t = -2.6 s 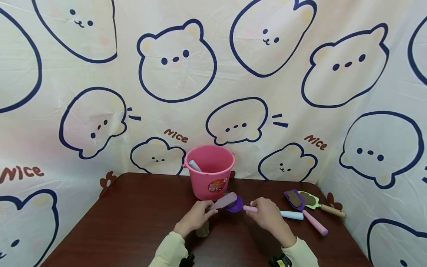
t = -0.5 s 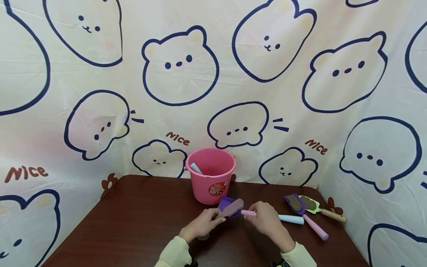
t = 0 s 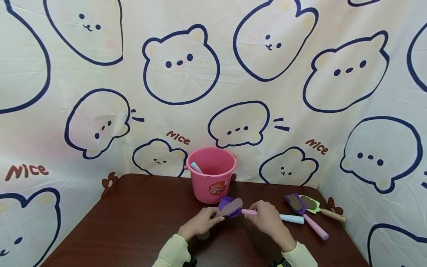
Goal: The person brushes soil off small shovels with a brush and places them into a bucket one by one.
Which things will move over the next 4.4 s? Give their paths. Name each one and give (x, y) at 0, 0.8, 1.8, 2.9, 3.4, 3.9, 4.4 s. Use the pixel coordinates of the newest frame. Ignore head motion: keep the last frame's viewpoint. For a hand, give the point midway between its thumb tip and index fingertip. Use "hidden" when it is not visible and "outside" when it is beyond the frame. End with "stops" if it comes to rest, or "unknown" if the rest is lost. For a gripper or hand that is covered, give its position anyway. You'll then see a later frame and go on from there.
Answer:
pink cleaning brush: (229, 208) (221, 201) (225, 200) (227, 203) (222, 199) (216, 197) (218, 196)
left hand: (219, 219) (209, 213) (213, 212) (215, 214) (211, 211) (206, 208) (208, 207)

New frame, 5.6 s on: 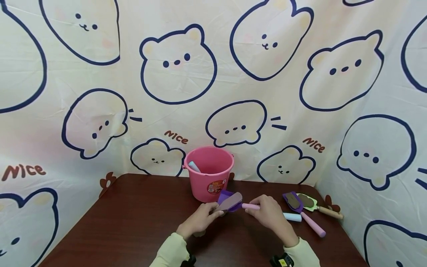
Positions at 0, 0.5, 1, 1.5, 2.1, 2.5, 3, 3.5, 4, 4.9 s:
pink cleaning brush: (228, 202) (223, 200) (218, 198) (214, 197) (215, 195) (216, 195) (224, 197) (230, 200) (228, 198) (219, 196)
purple shovel with pink handle: (240, 205) (240, 205) (241, 205) (247, 203) (249, 199) (245, 202) (241, 207) (240, 205) (241, 201) (246, 198)
left hand: (218, 214) (211, 212) (207, 209) (204, 207) (205, 206) (207, 206) (213, 208) (220, 212) (219, 209) (210, 207)
right hand: (243, 209) (244, 209) (246, 209) (252, 209) (257, 204) (253, 207) (248, 214) (244, 211) (245, 207) (253, 205)

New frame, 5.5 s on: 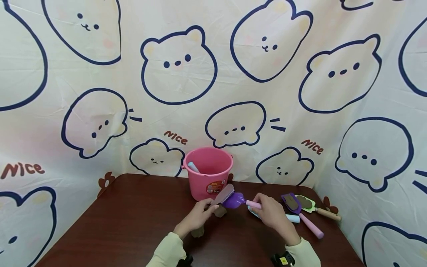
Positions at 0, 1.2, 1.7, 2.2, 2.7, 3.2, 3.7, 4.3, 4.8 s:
pink cleaning brush: (223, 196) (227, 198) (221, 195) (215, 193) (215, 193) (228, 195) (232, 199) (227, 199) (223, 197)
left hand: (214, 207) (218, 210) (212, 207) (207, 205) (207, 204) (219, 208) (223, 211) (218, 209) (213, 208)

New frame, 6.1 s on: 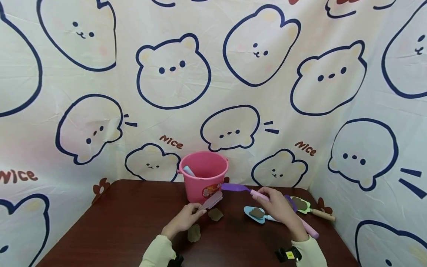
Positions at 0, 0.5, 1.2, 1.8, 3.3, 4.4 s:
purple shovel with pink handle: (246, 189) (236, 171) (214, 167) (210, 170) (209, 166) hidden
right hand: (251, 197) (240, 180) (217, 170) (210, 169) (206, 168) (244, 182)

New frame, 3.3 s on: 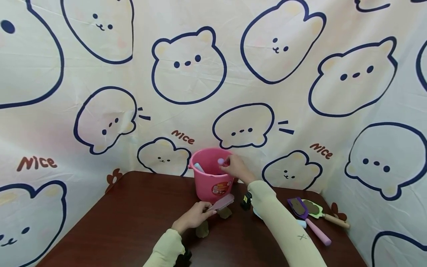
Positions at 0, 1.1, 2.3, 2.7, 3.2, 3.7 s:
pink cleaning brush: (221, 204) (221, 204) (221, 204) (222, 204) (224, 205) (233, 207)
light blue shovel: (300, 224) (300, 224) (279, 222) (279, 221) (266, 216) (256, 215)
left hand: (211, 213) (212, 212) (212, 212) (212, 212) (215, 214) (224, 216)
right hand: (217, 166) (255, 181) (283, 228) (280, 227) (264, 221) (253, 219)

